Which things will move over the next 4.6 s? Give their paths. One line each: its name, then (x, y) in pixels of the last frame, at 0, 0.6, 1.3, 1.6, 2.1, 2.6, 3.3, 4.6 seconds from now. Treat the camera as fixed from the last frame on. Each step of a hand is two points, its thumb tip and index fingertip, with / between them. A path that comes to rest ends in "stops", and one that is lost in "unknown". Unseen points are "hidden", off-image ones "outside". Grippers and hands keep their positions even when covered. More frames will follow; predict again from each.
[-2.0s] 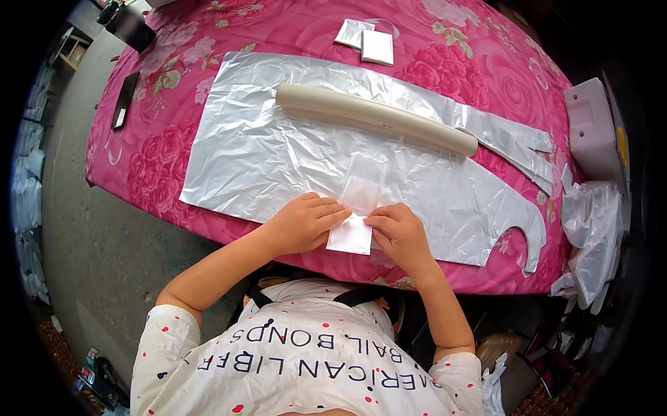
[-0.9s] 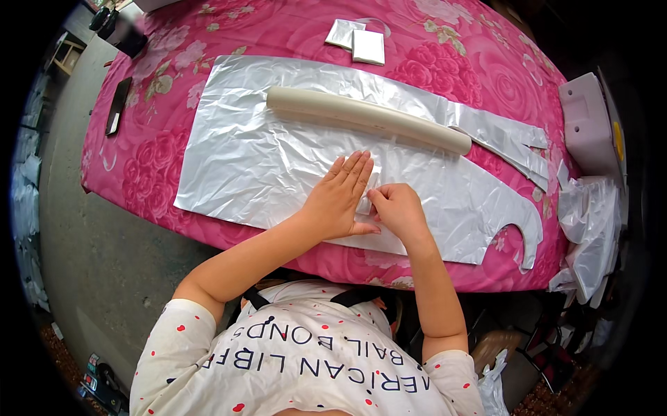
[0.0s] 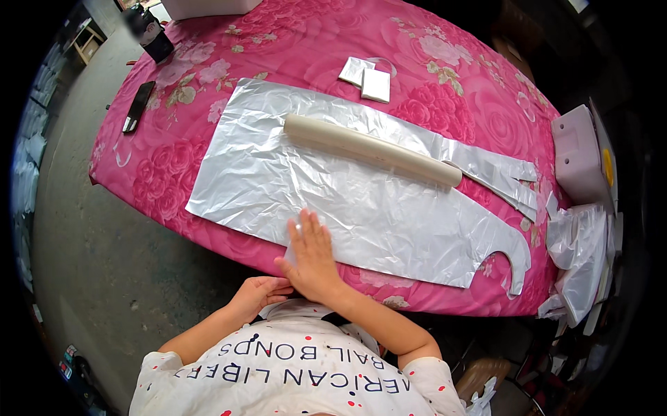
cream plastic tube: (375, 149) (375, 149) (375, 149) (382, 161) (392, 200) (402, 212) (399, 218) (410, 225)
translucent white plastic bag: (298, 248) (294, 264) (388, 92) stops
translucent white plastic bag: (339, 182) (339, 182) (339, 182) (339, 182) (339, 182) (392, 193) (324, 180) (346, 174)
left hand: (278, 279)/(288, 284) (280, 280)/(281, 258) (287, 265)/(290, 242) (327, 265)/(338, 243) (394, 262)/(408, 219) (400, 278)/(419, 241) (237, 170)/(240, 166) (393, 235)/(398, 206)
right hand: (276, 260)/(292, 219) (310, 256)/(310, 252) (404, 128)/(409, 114) (432, 220)/(437, 194) (436, 245)/(446, 222) (514, 258)/(516, 257) (370, 307)/(389, 304) (466, 156)/(459, 149)

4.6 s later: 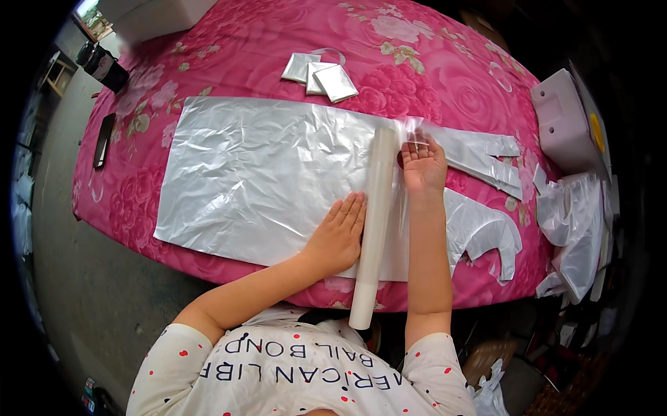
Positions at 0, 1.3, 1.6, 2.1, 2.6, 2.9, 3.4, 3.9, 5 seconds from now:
cream plastic tube: (375, 220) (375, 220) (367, 225) (210, 196) (179, 181) (196, 174) (266, 194) (280, 243) (231, 305)
translucent white plastic bag: (292, 182) (285, 177) (284, 173) (235, 172) (211, 151) (247, 136) (307, 157) (308, 214) (368, 181)
left hand: (359, 235)/(362, 204) (360, 120)/(373, 128) (348, 118)/(357, 132) (161, 202)/(172, 191) (185, 258)/(154, 235) (179, 262)/(206, 247) (246, 303)/(265, 282) (254, 277)/(261, 287) (204, 334)/(213, 328)
right hand: (433, 139)/(426, 132) (387, 230)/(394, 205) (372, 235)/(370, 203) (214, 234)/(199, 213) (159, 178)/(164, 140) (166, 149)/(184, 133) (250, 175)/(252, 155) (307, 173)/(314, 166) (418, 122)/(419, 126)

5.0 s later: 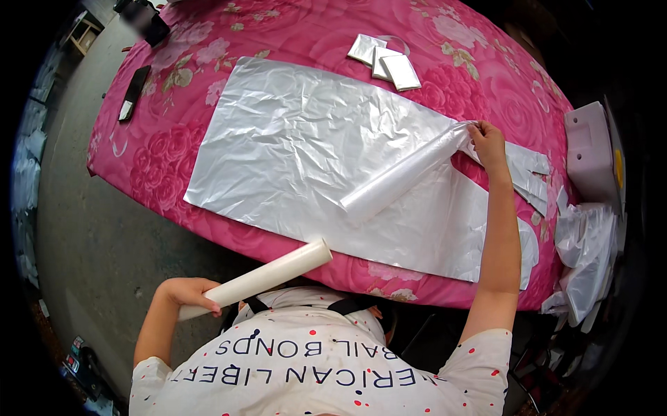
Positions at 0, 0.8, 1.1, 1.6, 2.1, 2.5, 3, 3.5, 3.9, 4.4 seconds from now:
cream plastic tube: (255, 281) (349, 198) (347, 204) (396, 202) (385, 126) stops
translucent white plastic bag: (404, 173) (379, 176) (370, 177) (363, 198) (355, 192) (350, 204) (346, 222) (365, 171) (364, 172) (367, 198)
left hand: (225, 310)/(233, 305) (342, 284)/(363, 233) (342, 280)/(357, 238) (345, 289)/(360, 250) (333, 284)/(354, 266) (312, 288)/(330, 280) (326, 233)/(348, 213) (344, 216)/(357, 181) (343, 216)/(356, 180) (341, 223)/(361, 206)
right hand: (468, 125)/(468, 128) (420, 111)/(422, 106) (360, 229)/(360, 193) (420, 230)/(421, 198) (405, 143)/(402, 114) (367, 242)/(348, 221) (364, 233)/(353, 219) (370, 192)/(370, 204) (368, 203)/(369, 169) (380, 206)/(368, 193)

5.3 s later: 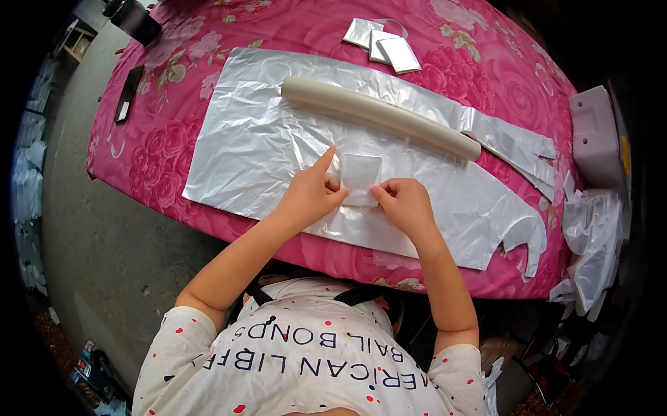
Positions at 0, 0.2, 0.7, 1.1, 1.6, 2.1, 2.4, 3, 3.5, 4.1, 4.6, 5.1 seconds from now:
cream plastic tube: (382, 113) (382, 113) (382, 113) (382, 113) (382, 113) (382, 113) (395, 124) (415, 176) (433, 190) (446, 198) (422, 198) (424, 200)
translucent white plastic bag: (361, 180) (361, 180) (372, 195) (336, 262) (412, 119) (412, 54) stops
translucent white plastic bag: (328, 146) (328, 146) (328, 146) (328, 146) (328, 146) (328, 146) (328, 146) (328, 146) (404, 165) (379, 166) (339, 153) (349, 155)
left hand: (343, 192)/(331, 150) (353, 196)/(347, 146) (382, 222)/(369, 160) (330, 282)/(347, 239) (309, 229)/(300, 184) (298, 229)/(304, 203) (335, 240)/(350, 213) (415, 221)/(422, 169) (424, 237)/(440, 194) (375, 195)/(374, 195) (248, 139)/(254, 122) (401, 219)/(409, 186)
right hand: (374, 188)/(378, 196) (373, 188)/(378, 197) (383, 207)/(397, 201) (373, 251)/(375, 233) (404, 126)/(411, 114) (422, 86)/(425, 66) (448, 177)/(455, 148) (456, 221)/(478, 197) (528, 236)/(533, 233) (392, 275)/(409, 253) (393, 283)/(402, 284) (396, 274)/(404, 279)

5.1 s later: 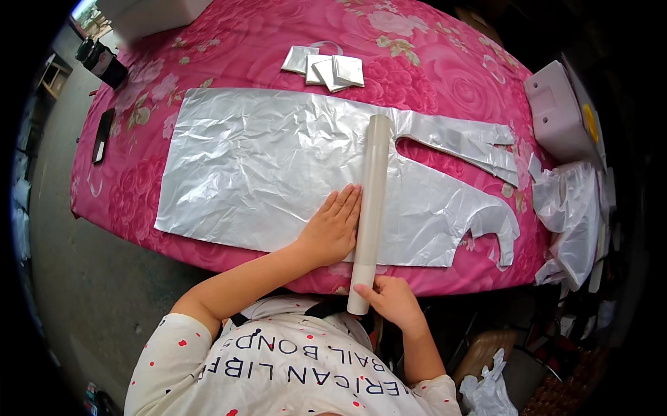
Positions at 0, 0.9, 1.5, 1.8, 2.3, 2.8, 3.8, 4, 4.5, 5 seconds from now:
cream plastic tube: (371, 208) (370, 208) (370, 208) (369, 208) (359, 207) (229, 184) (202, 164) (236, 168) (277, 200) (270, 247)
translucent white plastic bag: (292, 175) (296, 167) (284, 167) (276, 162) (273, 159) (213, 167) (200, 133) (238, 138) (295, 170) (286, 218)
left hand: (355, 229)/(358, 197) (356, 229)/(359, 197) (354, 221)/(358, 188) (344, 120)/(353, 120) (329, 106)/(322, 99) (165, 205)/(167, 190) (200, 261)/(225, 238) (241, 276)/(250, 256) (264, 255)/(266, 245) (249, 298)/(255, 293)
right hand: (356, 282)/(368, 287) (517, 104)/(504, 80) (214, 201)/(218, 155) (354, 236)/(362, 201) (351, 244)/(351, 206) (225, 223)/(207, 201) (173, 142)/(187, 129) (208, 148)/(221, 137) (254, 195)/(267, 187) (336, 142)/(335, 148)

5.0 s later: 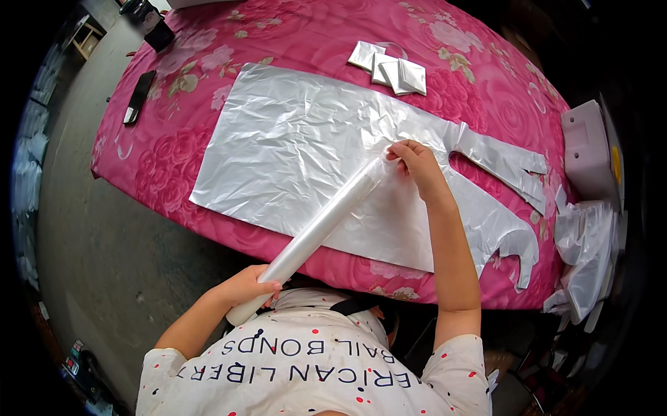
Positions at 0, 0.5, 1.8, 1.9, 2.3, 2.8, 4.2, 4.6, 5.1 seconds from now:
cream plastic tube: (310, 237) (306, 240) (347, 201) (347, 201) (460, 168) (368, 168) (384, 130) stops
translucent white plastic bag: (333, 211) (333, 212) (382, 178) (380, 178) (372, 187) (365, 198) (356, 231) (376, 169) (376, 173)
right hand: (396, 144)/(392, 150) (394, 157)/(395, 162) (403, 154)/(429, 126) (377, 203)/(396, 167) (461, 206)/(476, 187) (396, 186)/(394, 161) (379, 217)/(373, 207) (379, 194)/(380, 197) (387, 194)/(380, 172)

